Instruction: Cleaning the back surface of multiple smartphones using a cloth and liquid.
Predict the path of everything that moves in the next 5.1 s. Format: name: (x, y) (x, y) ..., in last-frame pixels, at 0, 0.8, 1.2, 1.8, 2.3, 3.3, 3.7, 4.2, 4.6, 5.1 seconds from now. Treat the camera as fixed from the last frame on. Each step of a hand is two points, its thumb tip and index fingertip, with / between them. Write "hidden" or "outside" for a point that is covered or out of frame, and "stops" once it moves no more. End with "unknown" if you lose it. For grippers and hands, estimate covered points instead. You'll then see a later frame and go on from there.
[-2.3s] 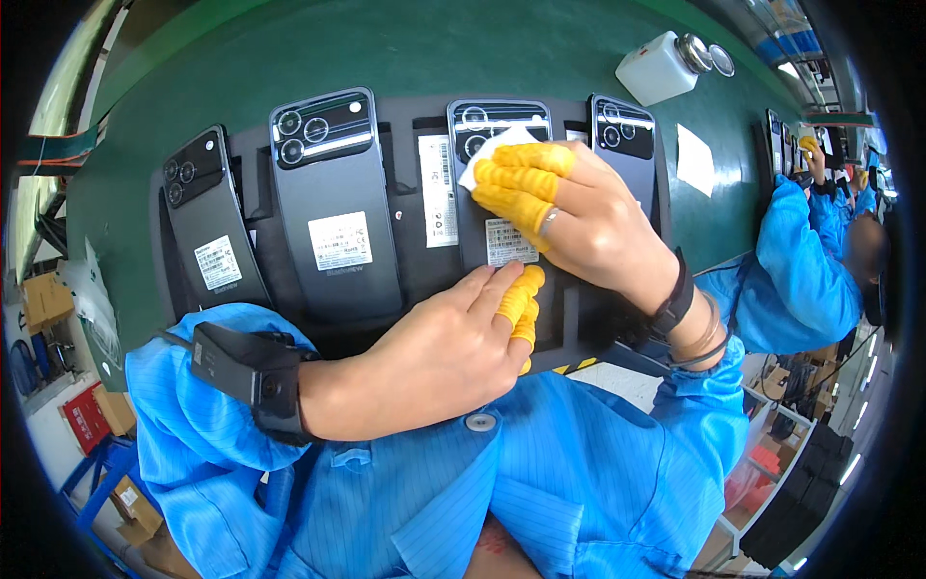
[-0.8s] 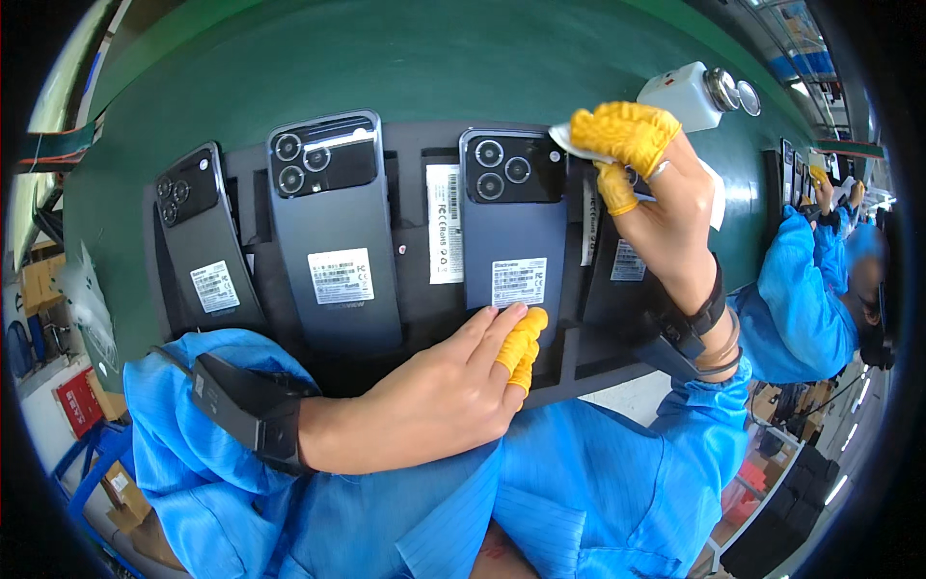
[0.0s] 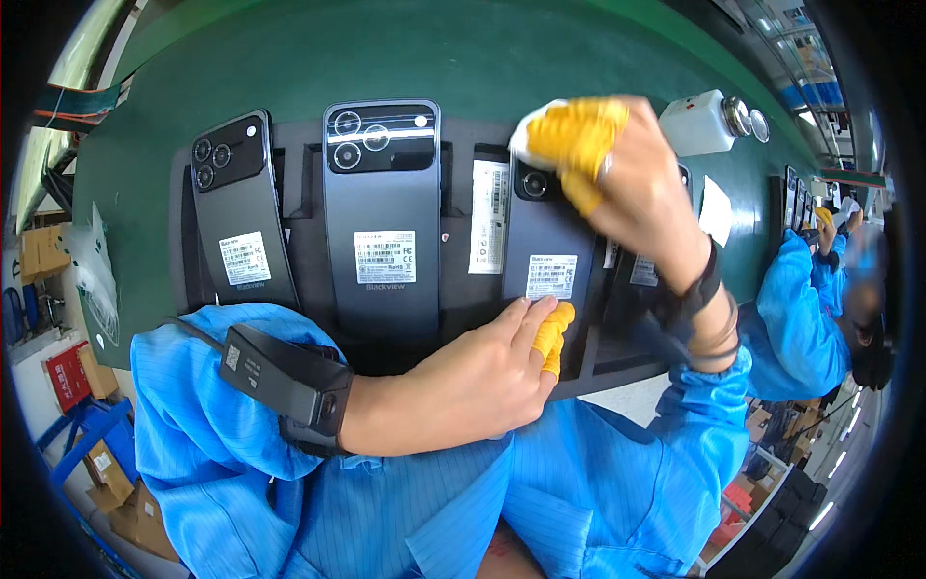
white cleaning cloth: (532, 135) (397, 109) (390, 162) (412, 114) (386, 106) (393, 108) (350, 112) (353, 97) (399, 166) (353, 143)
left hand: (515, 391)/(514, 358) (420, 375)/(413, 342) (419, 375)/(412, 345) (423, 380)/(404, 356) (427, 385)/(406, 357) (422, 381)/(409, 354) (428, 376)/(413, 345) (434, 375)/(419, 342) (433, 376)/(414, 345) (430, 375)/(412, 345)
right hand: (567, 174)/(550, 155) (448, 140)/(419, 111) (432, 236)/(401, 209) (438, 175)/(418, 156) (409, 170)/(397, 151) (440, 130)/(415, 119) (397, 182)/(359, 164) (398, 119)/(379, 103) (423, 193)/(408, 184) (375, 202)/(383, 182)

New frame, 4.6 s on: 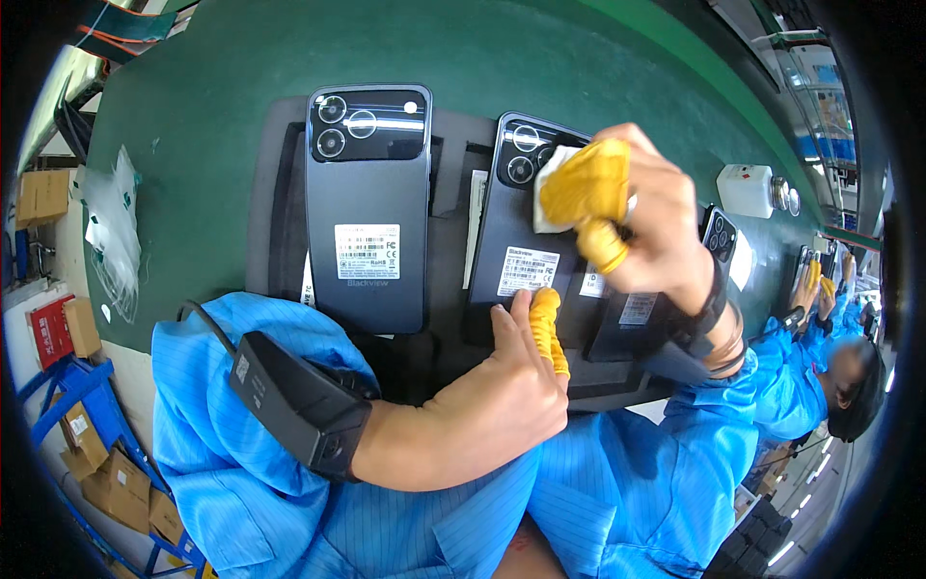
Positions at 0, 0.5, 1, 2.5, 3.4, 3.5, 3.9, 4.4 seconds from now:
white cleaning cloth: (554, 188) (507, 150) (630, 142) (578, 187) (611, 124) (588, 152) (630, 159) (627, 148)
left hand: (525, 383)/(511, 352) (522, 382)/(510, 352) (508, 379)/(508, 350) (502, 385)/(498, 356) (498, 385)/(500, 356) (496, 384)/(495, 357) (502, 385)/(488, 368) (515, 385)/(492, 366)
right hand: (571, 219)/(565, 209) (518, 215)/(534, 198) (652, 155)/(633, 129) (582, 236)/(586, 220) (641, 162)/(625, 135) (607, 194)/(594, 164) (645, 178)/(638, 150) (640, 162)/(629, 145)

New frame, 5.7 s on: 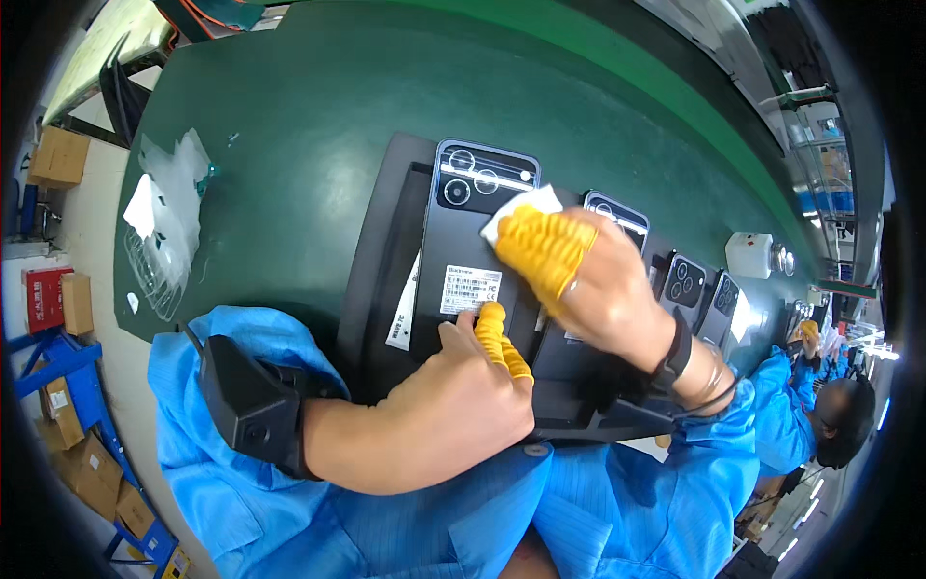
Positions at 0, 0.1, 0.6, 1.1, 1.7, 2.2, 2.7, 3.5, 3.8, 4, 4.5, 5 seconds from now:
white cleaning cloth: (518, 213) (499, 223) (519, 157) (528, 158) (505, 135) (502, 148) (524, 161) (519, 192) (503, 168) (465, 152) (461, 143) (464, 151)
left hand: (470, 389)/(477, 361) (467, 392)/(479, 360) (484, 395)/(479, 369) (487, 392)/(485, 361) (490, 392)/(485, 361) (498, 391)/(482, 365) (495, 392)/(487, 362) (496, 386)/(496, 353) (487, 380)/(499, 342) (487, 376)/(503, 342) (485, 386)/(503, 350) (485, 377)/(503, 343)
right hand: (537, 264)/(518, 240) (530, 284)/(517, 261) (531, 221)/(526, 200) (544, 218)/(529, 195) (530, 190)/(518, 167) (523, 213)/(517, 191) (542, 194)/(537, 178) (552, 199)/(525, 190) (526, 218)/(525, 200) (520, 195)/(493, 175) (514, 187)/(491, 168) (499, 217)/(478, 198)

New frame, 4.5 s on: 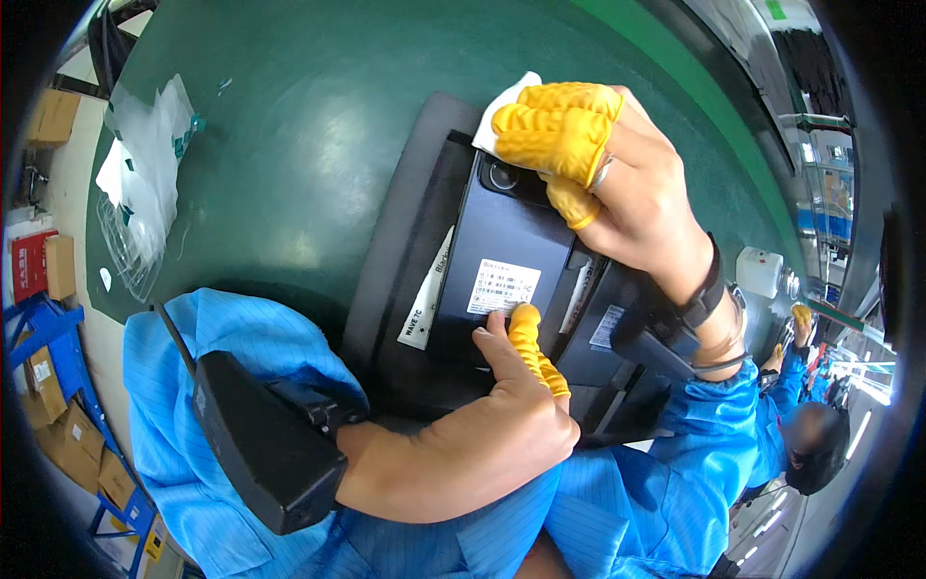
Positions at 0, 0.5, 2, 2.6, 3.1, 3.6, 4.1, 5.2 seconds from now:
white cleaning cloth: (501, 114) (503, 125) (581, 170) (507, 203) (502, 148) (597, 173) (547, 129) (575, 130)
left hand: (495, 387)/(519, 352) (495, 377)/(519, 344) (510, 388)/(509, 356) (509, 392)/(507, 359) (512, 395)/(507, 370) (505, 386)/(508, 355) (502, 390)/(502, 360) (490, 381)/(497, 356)
right hand: (554, 174)/(536, 150) (534, 207)/(516, 184) (601, 186)/(597, 169) (546, 257)/(542, 242) (533, 203)/(527, 179) (620, 197)/(609, 177) (579, 172)/(580, 150) (602, 190)/(602, 168)

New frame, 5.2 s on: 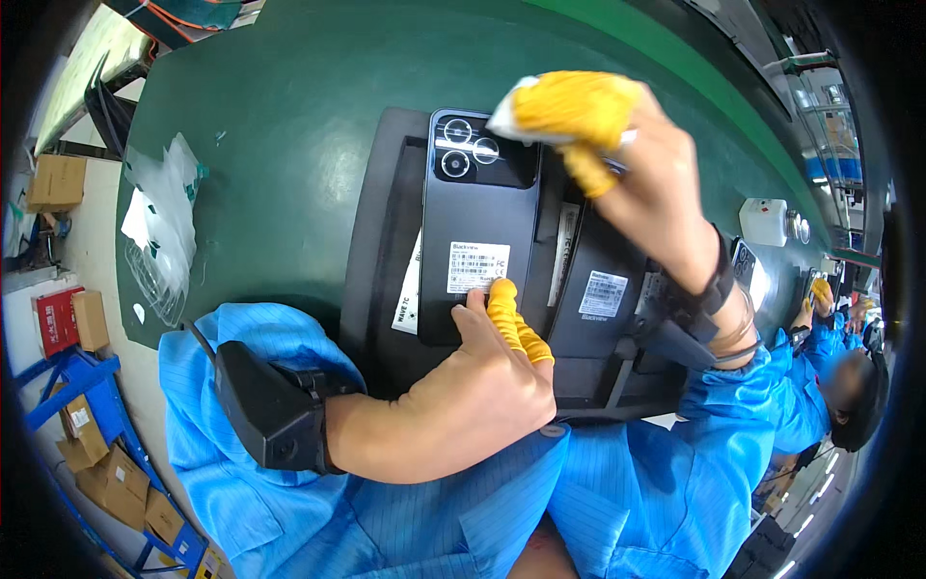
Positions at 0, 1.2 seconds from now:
white cleaning cloth: (515, 116) (547, 106)
right hand: (557, 166)/(546, 144) (578, 141)/(558, 116)

